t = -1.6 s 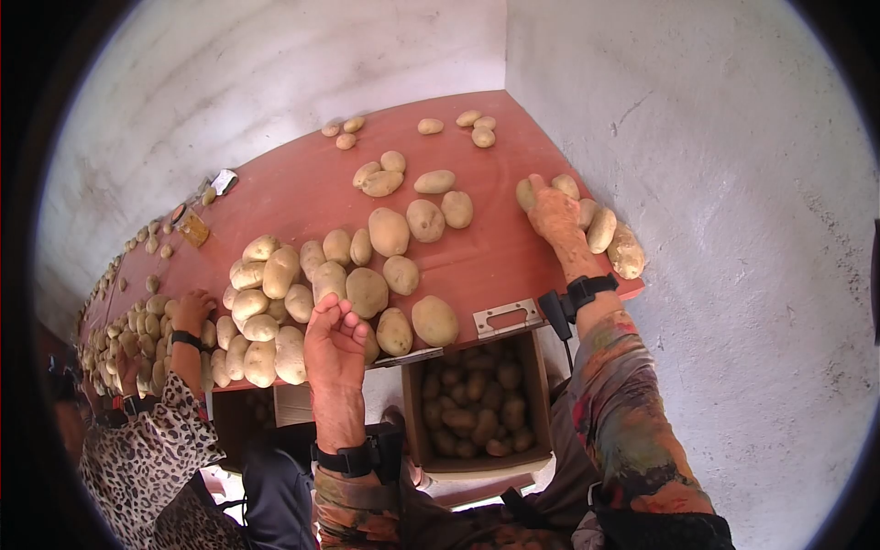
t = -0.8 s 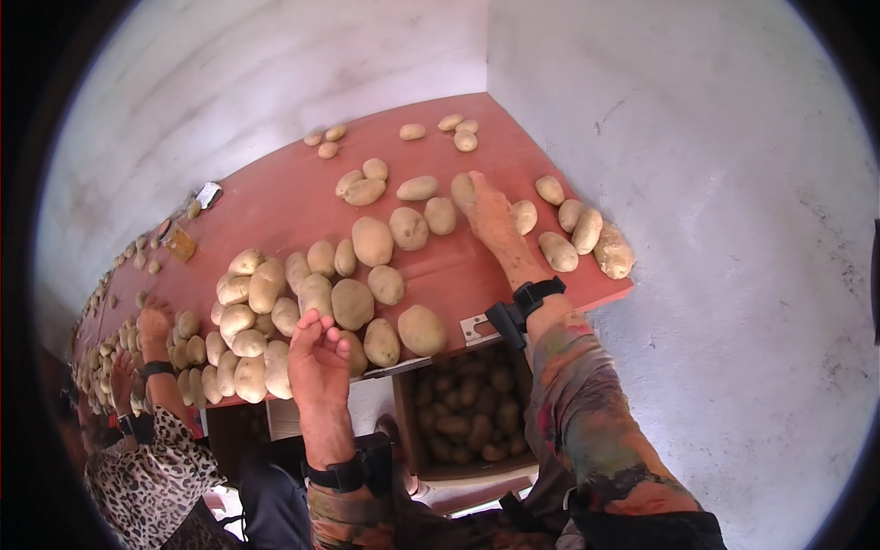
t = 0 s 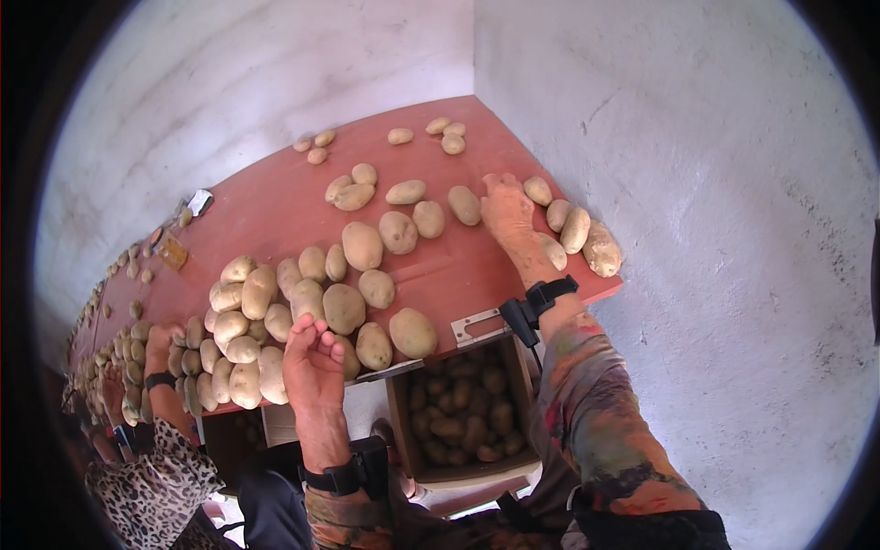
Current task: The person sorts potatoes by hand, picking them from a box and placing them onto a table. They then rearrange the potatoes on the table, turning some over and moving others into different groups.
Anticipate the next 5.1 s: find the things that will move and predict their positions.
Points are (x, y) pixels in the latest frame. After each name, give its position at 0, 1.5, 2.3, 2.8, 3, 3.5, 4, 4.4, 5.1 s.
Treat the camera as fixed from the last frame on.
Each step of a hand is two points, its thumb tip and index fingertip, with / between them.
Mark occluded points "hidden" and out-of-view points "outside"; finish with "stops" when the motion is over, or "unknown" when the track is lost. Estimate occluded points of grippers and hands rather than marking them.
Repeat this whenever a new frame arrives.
plump brownish potato: hidden (481, 173) (446, 340) hidden hidden hidden hidden hidden hidden
oblong tan potato: (575, 230) (575, 230) (575, 230) (575, 230) (573, 229) (570, 226) (498, 275) (459, 323) (445, 327)
right hand: (488, 200)/(491, 184) (485, 166)/(479, 158) (441, 339)/(432, 329) (473, 317)/(461, 306) (531, 230)/(530, 218) (568, 237)/(578, 207) (507, 267)/(503, 238) (459, 320)/(455, 298) (452, 348)/(441, 311)

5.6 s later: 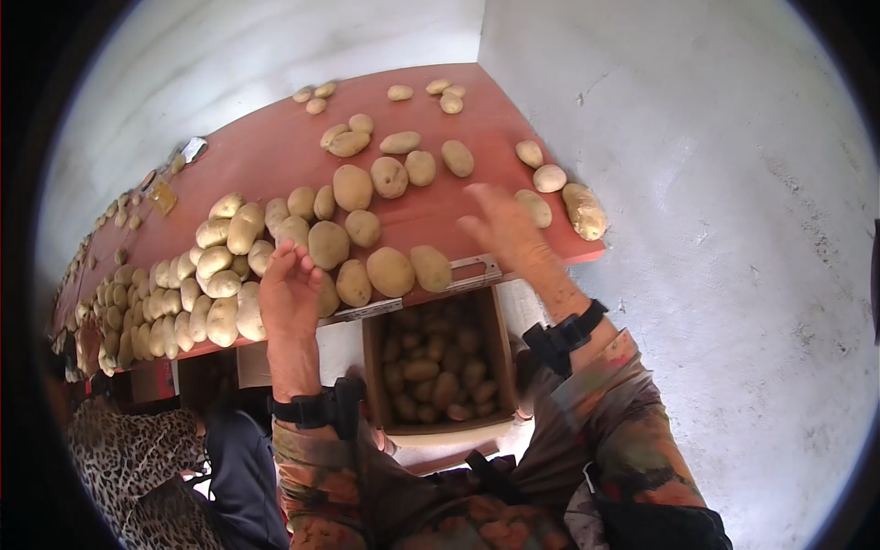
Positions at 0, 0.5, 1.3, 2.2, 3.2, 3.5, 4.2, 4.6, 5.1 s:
smooth oval potato: (533, 208) (527, 200) (461, 258) stops
large long blotchy potato: (583, 212) (583, 212) (583, 212) (583, 212) (577, 209) (574, 200) (501, 253) stops
left hand: (289, 254)/(289, 241) (289, 254)/(289, 241) (289, 255)/(289, 242) (292, 255)/(292, 241) (294, 256)/(294, 243) (308, 271)/(312, 262) (495, 462)/(491, 455) (504, 475)/(500, 459) (497, 465)/(491, 451)
right hand: (469, 227)/(476, 191) (522, 216)/(525, 192) (465, 261)/(458, 239) (485, 253)/(481, 214) (570, 228)/(586, 195) (573, 214)/(584, 184) (513, 280)/(510, 225) (514, 280)/(512, 224) (518, 274)/(516, 225)

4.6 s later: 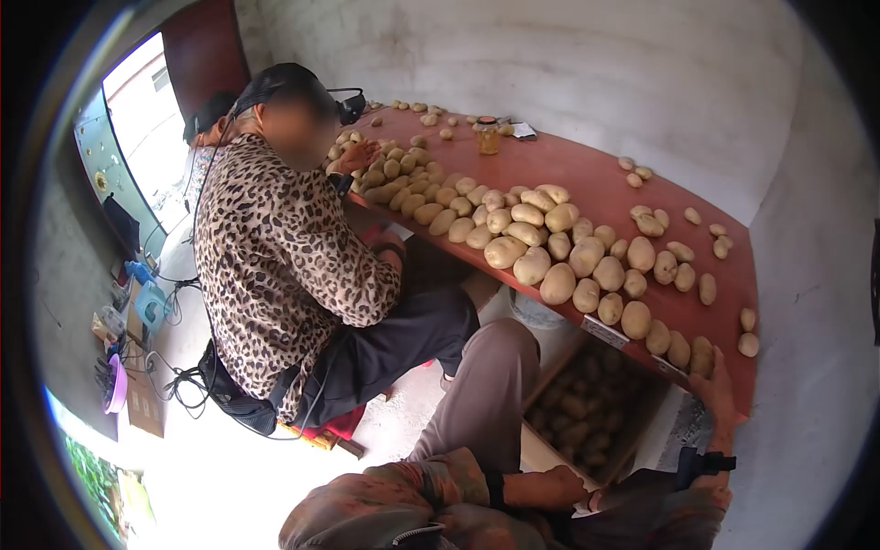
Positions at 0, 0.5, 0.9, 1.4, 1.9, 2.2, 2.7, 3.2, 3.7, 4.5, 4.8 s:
small pinkish potato: (748, 345) (748, 345) (748, 345) (748, 345) (748, 345) (748, 345) (746, 337) (744, 341) (737, 349) (732, 303) (721, 290)
left hand: (568, 506)/(578, 493) (569, 497)/(575, 485) (572, 490)/(577, 479) (572, 492)/(576, 479) (641, 427)/(648, 415) (668, 401)/(671, 399) (670, 325)/(678, 328) (655, 287)/(662, 287) (649, 278)/(655, 277) (632, 259)/(637, 258) (629, 257)/(635, 255)
right hand: (697, 380)/(718, 346) (702, 377)/(720, 348) (699, 369)/(715, 342) (729, 369)/(741, 350) (738, 381)/(745, 371) (744, 374)/(754, 365) (750, 349)/(761, 326) (744, 351)/(756, 332) (733, 349)/(746, 344) (726, 311)/(734, 299) (717, 298)/(728, 283)

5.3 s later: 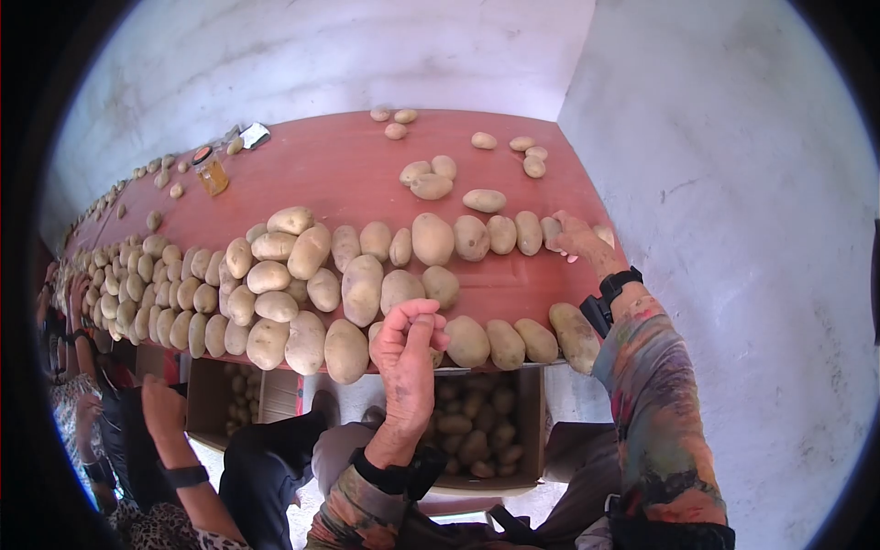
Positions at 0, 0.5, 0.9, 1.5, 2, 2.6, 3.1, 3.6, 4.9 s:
small tapered potato: (604, 235) (604, 235) (604, 235) (603, 235) (590, 236) (575, 231) stops
right hand: (552, 245)/(557, 221) (557, 252)/(555, 217) (551, 251)/(557, 216) (606, 249)/(608, 228) (593, 241)/(598, 225) (612, 267)/(613, 244) (513, 533)/(505, 510) (480, 512)/(477, 499) (505, 511)/(505, 500)

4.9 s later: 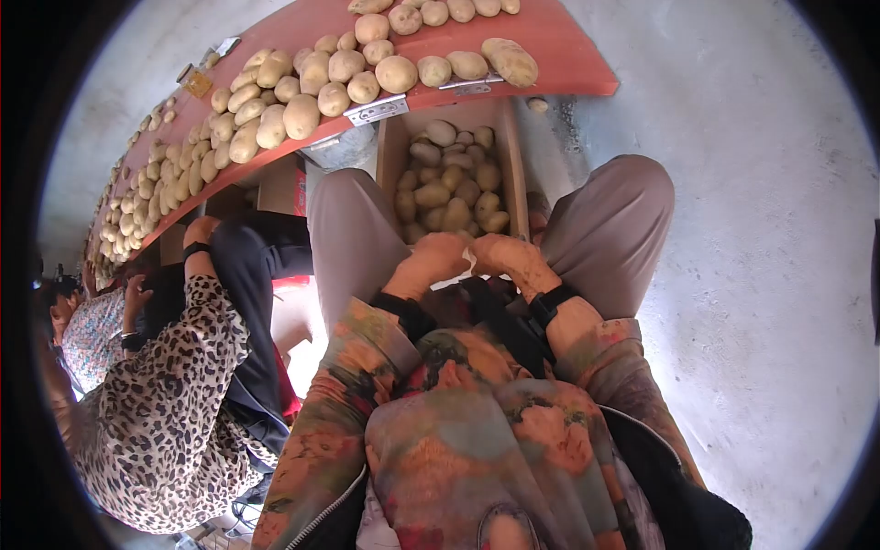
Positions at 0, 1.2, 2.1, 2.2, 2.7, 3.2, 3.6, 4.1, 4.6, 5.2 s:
oblong brown potato: hidden hidden hidden hidden hidden (462, 162) (435, 139) (549, 13) (548, 57) (548, 55)
pale yellow potato: hidden hidden hidden hidden hidden (444, 193) (436, 188) (426, 181) (427, 188) (431, 192)
left hand: (466, 264)/(459, 252) (446, 204)/(445, 195) (462, 206)/(449, 196) (462, 204)/(450, 195) (459, 210)/(454, 205) (460, 162)/(465, 164) (422, 118)/(444, 119) (419, 145)/(434, 155) (422, 149)/(433, 164) (427, 155)/(438, 169)
right hand: (480, 271)/(483, 262) (488, 140)/(484, 129) (486, 129)/(485, 115) (484, 131)/(483, 117) (477, 141)/(475, 128) (465, 152)/(457, 131) (445, 151)/(417, 107) (536, 14)/outside (550, 52)/(554, 39) (552, 53)/(552, 38)

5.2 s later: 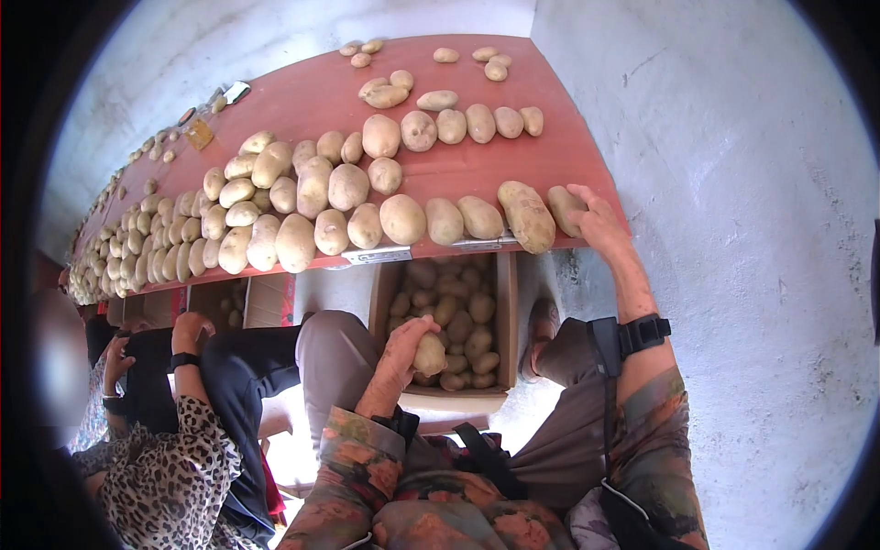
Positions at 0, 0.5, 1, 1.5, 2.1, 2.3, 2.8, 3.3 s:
pale yellow potato: (428, 353) (433, 356) (458, 360) (522, 254) (455, 293) (423, 269) (462, 162) (434, 159)
left hand: (427, 317)/(436, 330) (435, 322)/(443, 335) (460, 319)/(474, 334) (501, 222)/(518, 209) (443, 270)/(449, 256) (405, 280)/(427, 265) (400, 316)/(415, 312) (393, 322)/(398, 322)
right hand: (573, 212)/(575, 186) (565, 234)/(571, 188) (578, 218)/(587, 176) (513, 292)/(516, 217) (459, 311)/(447, 264) (422, 286)/(414, 241) (464, 130)/(470, 128) (456, 140)/(454, 138)

